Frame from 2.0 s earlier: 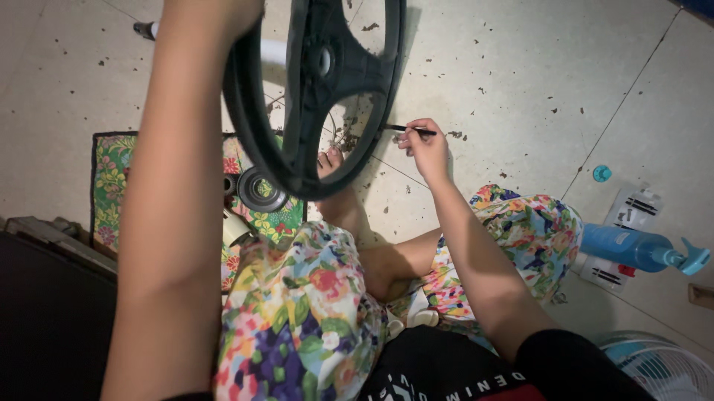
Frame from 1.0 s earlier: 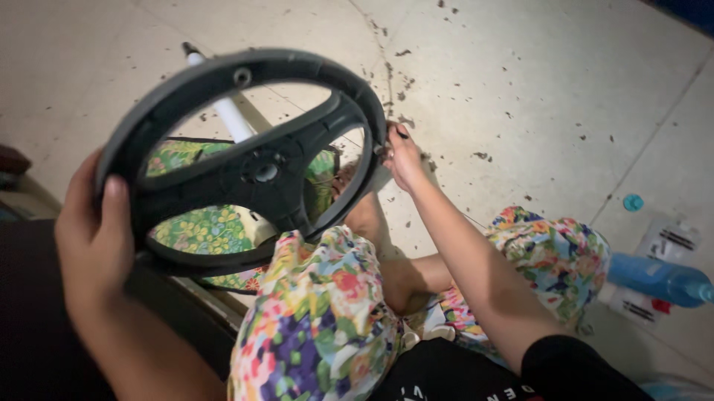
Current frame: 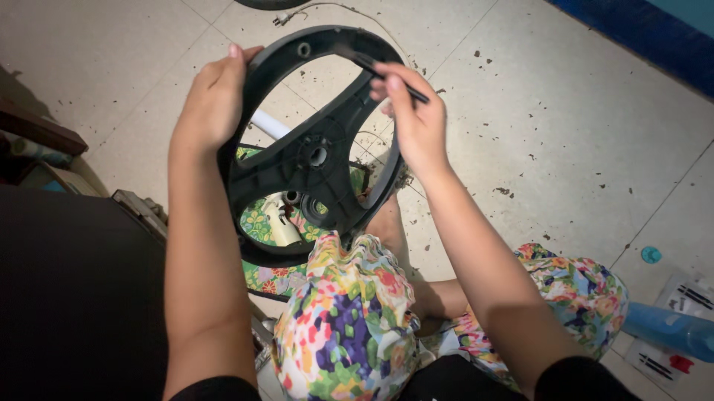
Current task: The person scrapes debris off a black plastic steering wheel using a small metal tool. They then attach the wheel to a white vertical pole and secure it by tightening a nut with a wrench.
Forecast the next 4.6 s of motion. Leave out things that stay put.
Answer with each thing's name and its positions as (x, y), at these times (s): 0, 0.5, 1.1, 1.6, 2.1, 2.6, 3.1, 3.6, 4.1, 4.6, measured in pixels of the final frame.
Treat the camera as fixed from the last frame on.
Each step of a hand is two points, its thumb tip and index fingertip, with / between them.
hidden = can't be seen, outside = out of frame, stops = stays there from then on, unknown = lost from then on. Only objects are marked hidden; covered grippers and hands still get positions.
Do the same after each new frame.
black three-spoke plastic wheel with white pole: (316, 154) (319, 144) (326, 142) (328, 147) (328, 149) (323, 149) (326, 148) (329, 148) stops
small black brush tool: (388, 76) (401, 67) (398, 69) (433, 78) (439, 78) (453, 63) (447, 92) (467, 82) (454, 59) (452, 71)
left hand: (231, 43)/(262, 53) (265, 25)/(301, 37) (299, 10)/(324, 23) (321, 21)/(338, 23) (330, 27)/(343, 29) (320, 25)/(334, 23) (325, 27)/(339, 25) (321, 28)/(339, 23) (324, 36)/(339, 26) (325, 35)/(340, 24)
right hand: (391, 83)/(379, 71) (406, 65)/(392, 63) (389, 58)/(381, 53) (423, 67)/(413, 62) (436, 74)/(425, 71) (444, 60)/(432, 53) (442, 82)/(430, 75) (458, 75)/(443, 73) (461, 61)/(447, 58) (443, 69)/(438, 53)

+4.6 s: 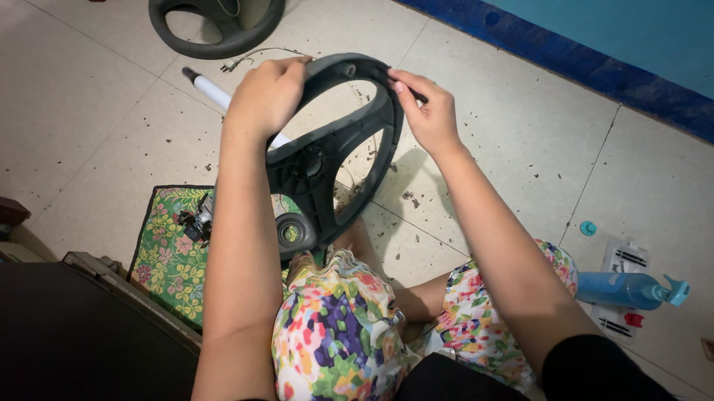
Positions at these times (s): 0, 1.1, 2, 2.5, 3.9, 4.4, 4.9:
black three-spoke plastic wheel with white pole: (312, 166) (315, 167) (314, 167) (310, 169) (310, 168) (299, 177) (296, 178)
small black brush tool: (406, 88) (424, 77) (398, 104) (415, 86) (411, 98) (405, 115) (408, 118)
left hand: (295, 68)/(306, 60) (298, 70)/(309, 63) (298, 68)/(308, 63) (296, 70)/(305, 66) (265, 87)/(285, 75) (223, 124)/(253, 104) (227, 116)/(254, 98)
right hand: (398, 87)/(392, 75) (419, 67)/(404, 71) (387, 98)/(379, 86) (410, 87)/(403, 80) (410, 93)/(395, 95) (397, 113)/(385, 114) (400, 111)/(389, 109)

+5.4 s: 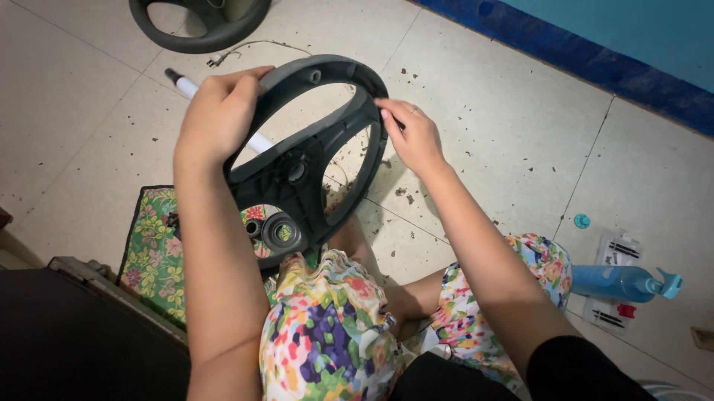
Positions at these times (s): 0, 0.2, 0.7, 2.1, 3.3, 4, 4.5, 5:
black three-spoke plastic wheel with white pole: (297, 172) (296, 171) (296, 170) (266, 191) (283, 191) stops
small black brush tool: (395, 118) (398, 118) (415, 100) (382, 144) (400, 164) (397, 178) (397, 168) (405, 165)
left hand: (247, 80)/(269, 72) (253, 77)/(271, 68) (259, 77)/(277, 69) (141, 163)/(178, 134) (190, 136)/(219, 117) (192, 136)/(219, 113) (195, 131)/(224, 111) (200, 133)/(228, 110)
right hand: (384, 111)/(377, 101) (387, 110)/(380, 97) (404, 95)/(397, 92) (384, 135)/(374, 138) (404, 163)/(396, 162) (402, 176)/(393, 179) (408, 176)/(400, 172) (407, 170)/(401, 167)

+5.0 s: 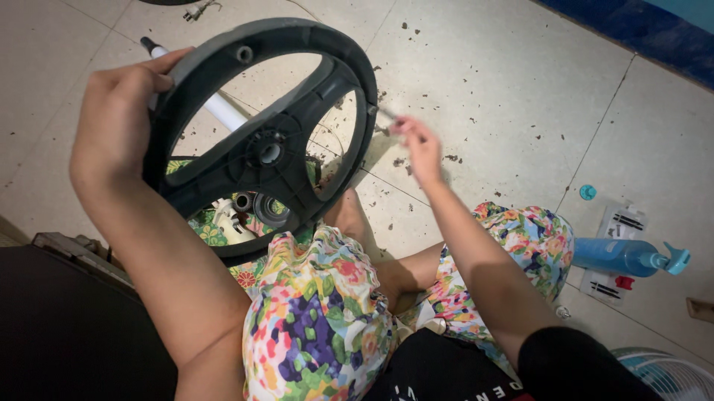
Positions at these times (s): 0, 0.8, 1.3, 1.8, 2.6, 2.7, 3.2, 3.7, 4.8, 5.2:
black three-spoke plastic wheel with white pole: (269, 153) (268, 153) (271, 150) (272, 151) (269, 151) (271, 149) (263, 141) hidden (189, 89) (180, 94)
small black brush tool: (399, 123) (393, 123) (400, 86) (387, 79) (359, 58) (354, 59) (405, 115) (412, 139) (348, 140) (316, 135)
left hand: (157, 82)/(190, 54) (155, 80)/(188, 55) (165, 83)/(198, 54) (167, 81)/(200, 54) (184, 68)/(214, 47) (188, 69)/(216, 46) (194, 17)/(233, 20) unknown
right hand: (402, 128)/(395, 126) (399, 124)/(387, 123) (401, 87)/(391, 87) (406, 79)/(394, 82) (370, 77)/(362, 60) (370, 77)/(360, 61) (406, 116)/(400, 114) (417, 141)/(409, 135) (354, 140)/(348, 136) (316, 135)/(312, 134)

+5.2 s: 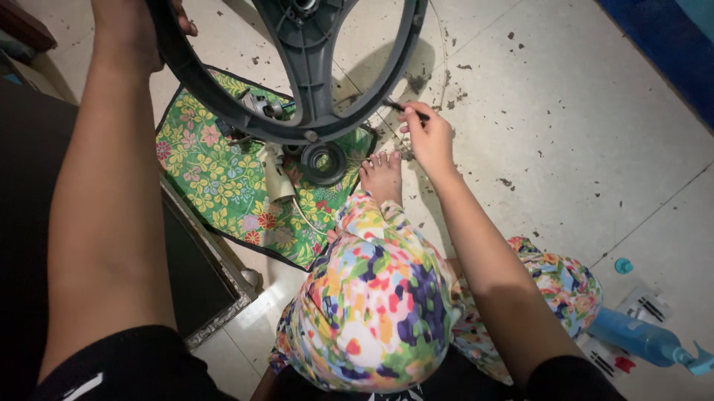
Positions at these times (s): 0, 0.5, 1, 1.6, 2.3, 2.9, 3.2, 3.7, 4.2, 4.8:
black three-spoke plastic wheel with white pole: (303, 17) (313, 10) outside outside outside outside outside outside outside outside
small black brush tool: (407, 110) (395, 122) (436, 56) (419, 36) (563, 28) outside outside (430, 3) outside outside
left hand: outside outside outside outside outside outside outside outside/(91, 31) outside/(83, 22) outside/(90, 31)
right hand: (409, 111)/(403, 108) (396, 125)/(391, 120) (438, 62)/(431, 52) (415, 40)/(408, 27) (554, 38)/(558, 19) outside (510, 3)/outside (479, 19)/outside (532, 4)/outside outside

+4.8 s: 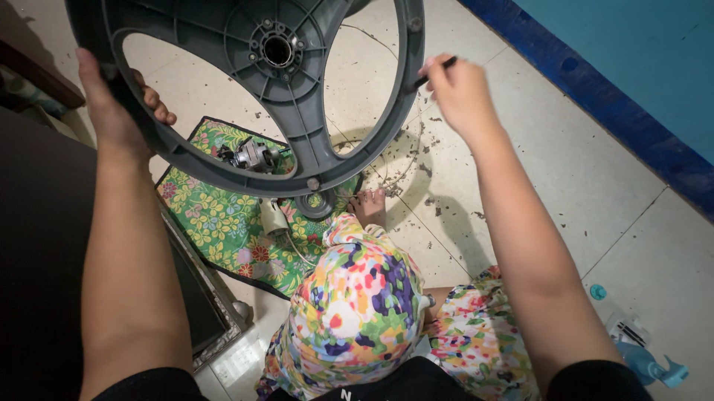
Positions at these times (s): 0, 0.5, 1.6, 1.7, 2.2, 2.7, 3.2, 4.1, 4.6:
black three-spoke plastic wheel with white pole: (277, 51) (283, 63) (298, 84) (301, 86) (314, 73) (329, 68) (343, 69) (377, 55) (366, 45)
small black brush tool: (431, 75) (436, 92) (390, 154) (387, 161) (390, 167) (420, 147) (427, 143) (378, 191) (363, 190)
left hand: (72, 63)/(132, 95) (82, 57)/(140, 91) (163, 38)/(185, 61) (168, 39)/(190, 64) (179, 36)/(197, 59) (183, 27)/(205, 56) (192, 23)/(215, 59) (239, 16)/(259, 55) (270, 10)/(280, 43)
right hand: (436, 58)/(425, 76) (435, 77)/(421, 95) (393, 141)/(389, 152) (386, 154)/(380, 160) (398, 158)/(389, 167) (427, 140)/(415, 145) (431, 130)/(420, 142) (371, 191)/(363, 187) (355, 187)/(347, 181)

